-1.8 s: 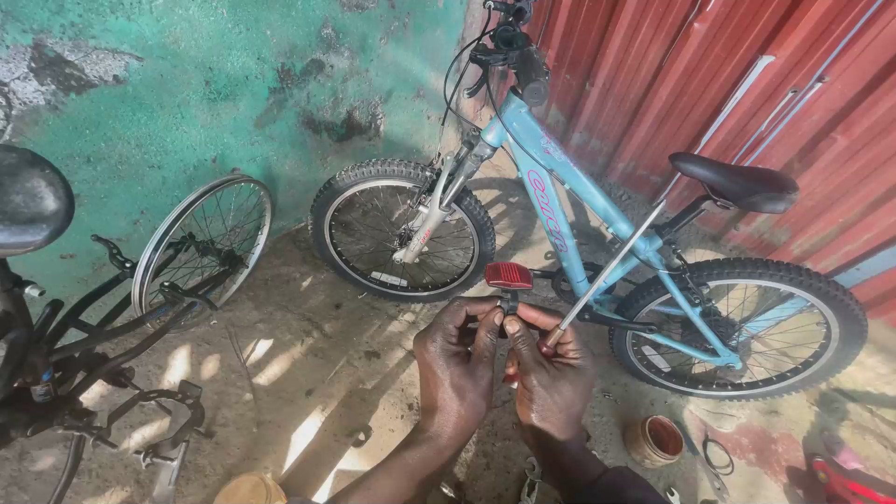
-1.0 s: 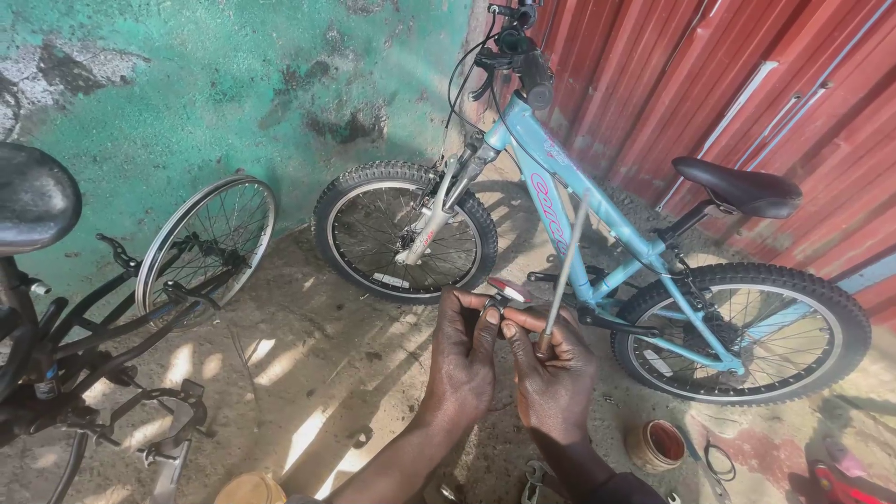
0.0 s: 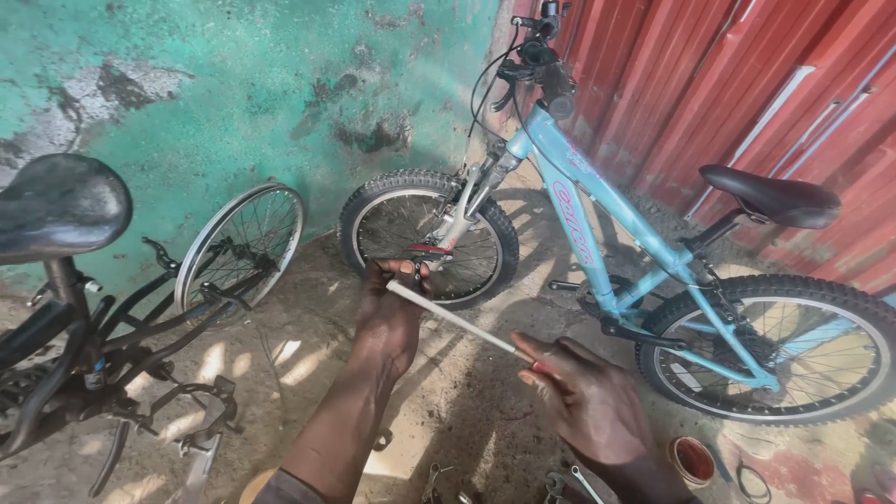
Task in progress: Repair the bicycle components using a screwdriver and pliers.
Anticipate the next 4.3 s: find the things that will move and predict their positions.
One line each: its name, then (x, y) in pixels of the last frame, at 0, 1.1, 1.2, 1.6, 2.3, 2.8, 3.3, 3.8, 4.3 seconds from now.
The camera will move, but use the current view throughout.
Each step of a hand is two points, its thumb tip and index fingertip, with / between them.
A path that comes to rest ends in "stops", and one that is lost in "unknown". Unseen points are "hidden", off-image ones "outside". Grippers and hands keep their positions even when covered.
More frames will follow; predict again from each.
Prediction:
long red-handled screwdriver: (497, 343) (504, 325) (505, 325) (502, 327) (497, 330) (512, 328) (520, 322) (522, 325) (508, 331)
left hand: (411, 265)/(404, 269) (408, 258)/(401, 263) (408, 260)/(400, 261) (402, 259)/(397, 259) (394, 258)/(391, 260) (401, 264)/(407, 263) (412, 269)/(410, 260) (415, 273)/(414, 259) (404, 268)/(402, 261)
right hand: (526, 380)/(518, 333) (540, 363)/(533, 337) (548, 365)/(535, 338) (559, 355)/(543, 359) (536, 381)/(548, 373) (554, 373)/(559, 357) (566, 358)/(571, 352) (580, 349)/(564, 350) (575, 351)/(548, 362)

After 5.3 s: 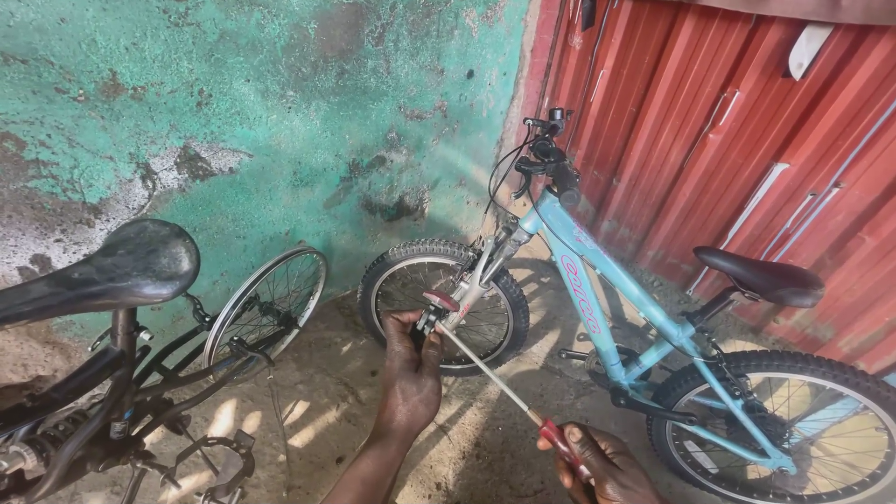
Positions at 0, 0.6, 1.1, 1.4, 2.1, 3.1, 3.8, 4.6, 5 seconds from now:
red reflector with black clamp: (438, 307) (439, 319) (445, 329) (472, 327) (515, 309) (482, 306) stops
long red-handled screwdriver: (517, 399) (523, 392) (519, 404) (534, 411) (586, 376) (554, 405) (551, 397) stops
left hand: (431, 334)/(426, 323) (417, 329)/(413, 329) (424, 329)/(419, 337) (460, 327)/(455, 336) (496, 304)/(492, 311) (457, 313)/(461, 309) (462, 324)/(458, 304) (460, 326)/(453, 315) (461, 321)/(454, 315)
right hand: (570, 426)/(538, 446) (561, 431)/(562, 410) (552, 447)/(543, 422) (568, 435)/(552, 423) (616, 401)/(604, 389) (588, 441)/(571, 421) (578, 433)/(564, 417) stops

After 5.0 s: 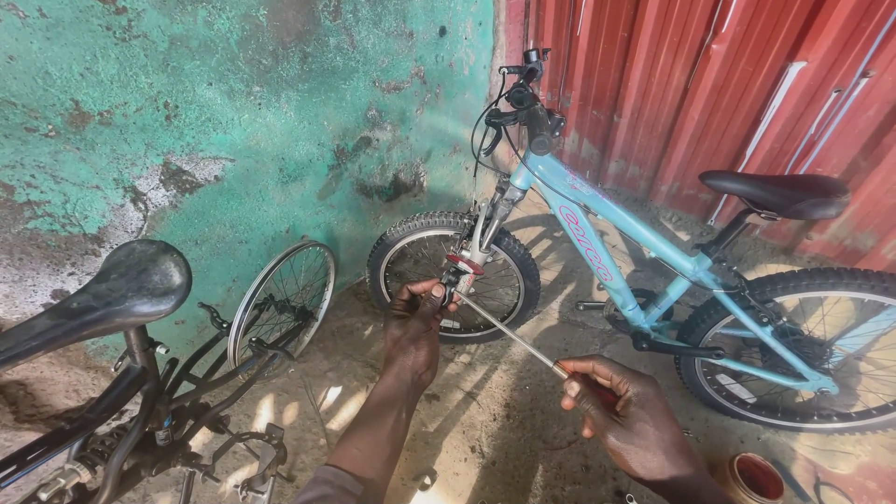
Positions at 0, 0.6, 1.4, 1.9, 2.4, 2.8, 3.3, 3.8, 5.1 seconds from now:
red reflector with black clamp: (461, 267) (461, 264) (554, 301) (565, 314) (562, 319) stops
long red-handled screwdriver: (538, 356) (540, 352) (631, 328) (637, 325) (635, 329) (634, 329) (638, 324) (630, 326) (604, 338)
left hand: (444, 290)/(436, 285) (441, 289)/(432, 285) (538, 334)/(525, 315) (549, 349)/(537, 327) (554, 360)/(548, 342) (547, 354)/(542, 336) (558, 361)/(547, 349) (556, 360)/(547, 349) (550, 354)/(544, 344)
right hand: (568, 387)/(556, 372) (567, 389)/(575, 349) (567, 356)/(560, 350) (571, 350)/(573, 350) (575, 354)/(573, 361) (573, 351)/(577, 359) (576, 356)/(578, 354) (572, 361)/(574, 355) (553, 367)/(563, 359)

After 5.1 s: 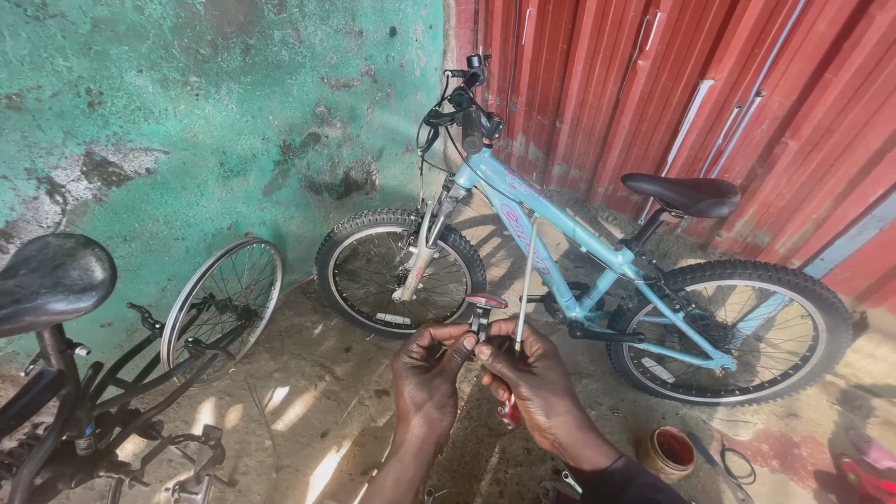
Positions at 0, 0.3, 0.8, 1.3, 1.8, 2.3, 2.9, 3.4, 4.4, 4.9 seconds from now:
red reflector with black clamp: (484, 307) (487, 307) (472, 315) (508, 339) (536, 352) (562, 380) (603, 430) (658, 412) (688, 314) (693, 318)
long red-handled screwdriver: (521, 321) (527, 317) (534, 327) (540, 333) (556, 335) (580, 368) (620, 446) (686, 417) (710, 304) (717, 316)
left hand: (474, 338)/(469, 329) (481, 345)/(471, 336) (464, 339)/(476, 342) (491, 358)/(487, 352) (512, 359)/(515, 362) (547, 394)/(550, 420) (570, 418)/(574, 436) (588, 409)/(614, 450) (663, 308)/(668, 327) (674, 324)/(671, 337)
right hand: (476, 349)/(486, 342) (479, 353)/(489, 351) (495, 349)/(495, 336) (492, 361)/(506, 352) (521, 375)/(519, 341) (544, 401)/(553, 409) (569, 447)/(576, 462) (640, 440)/(638, 438) (673, 325)/(679, 327) (687, 323)/(696, 322)

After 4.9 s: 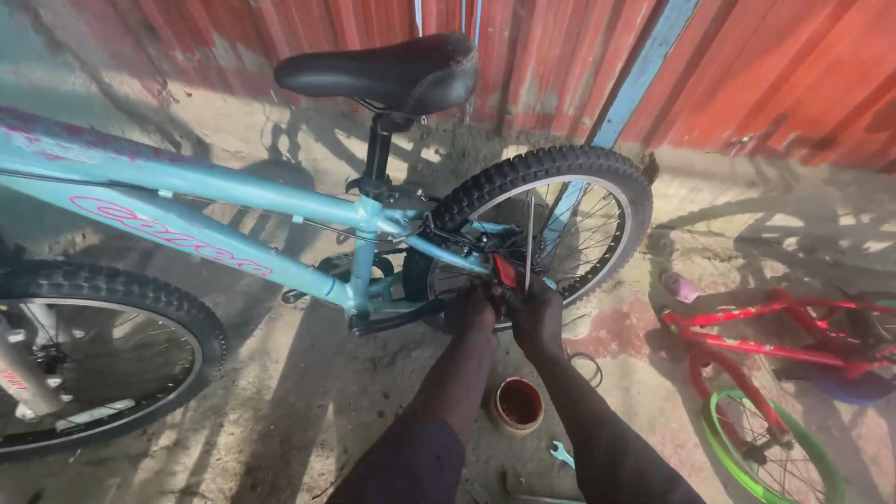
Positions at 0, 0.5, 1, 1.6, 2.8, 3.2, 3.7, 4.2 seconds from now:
left hand: (484, 287)/(488, 300) (503, 289)/(488, 272) (490, 269)/(481, 268) (507, 289)/(496, 276) (495, 398)/(501, 394) (474, 301)/(467, 281) (477, 282)/(481, 271) (501, 281)/(493, 272)
right hand: (495, 290)/(506, 283) (497, 285)/(505, 282) (497, 272)/(500, 267) (505, 275)/(504, 271) (498, 280)/(490, 266) (495, 282)/(496, 269) (501, 270)/(498, 270) (502, 275)/(498, 269)

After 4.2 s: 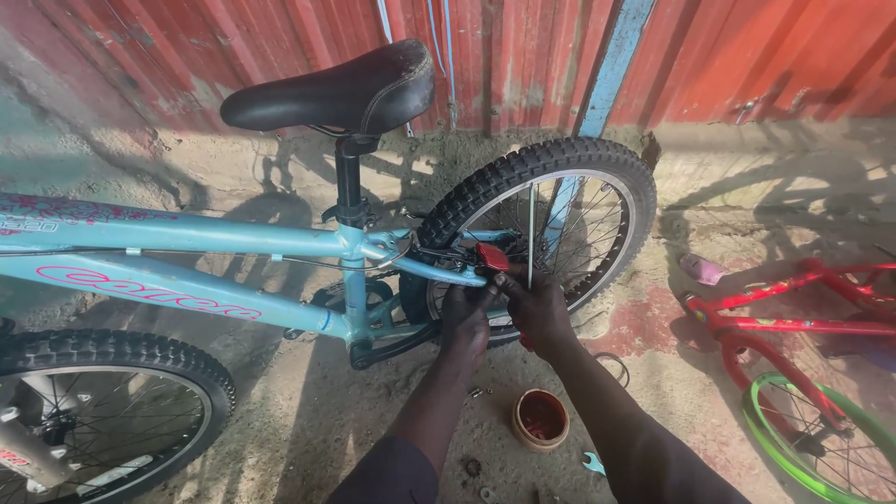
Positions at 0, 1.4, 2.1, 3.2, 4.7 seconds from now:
red reflector with black clamp: (491, 259) (499, 260) (492, 256) (501, 264) outside
long red-handled screwdriver: (531, 263) (536, 266) (537, 261) (547, 271) (463, 448)
left hand: (499, 285)/(490, 276) (489, 287)/(495, 276) (488, 281)/(488, 275) (493, 285)/(499, 279) outside
right hand: (497, 280)/(493, 274) (507, 272)/(502, 263) (503, 270)/(501, 260) (499, 277)/(497, 264) (447, 481)/(452, 492)

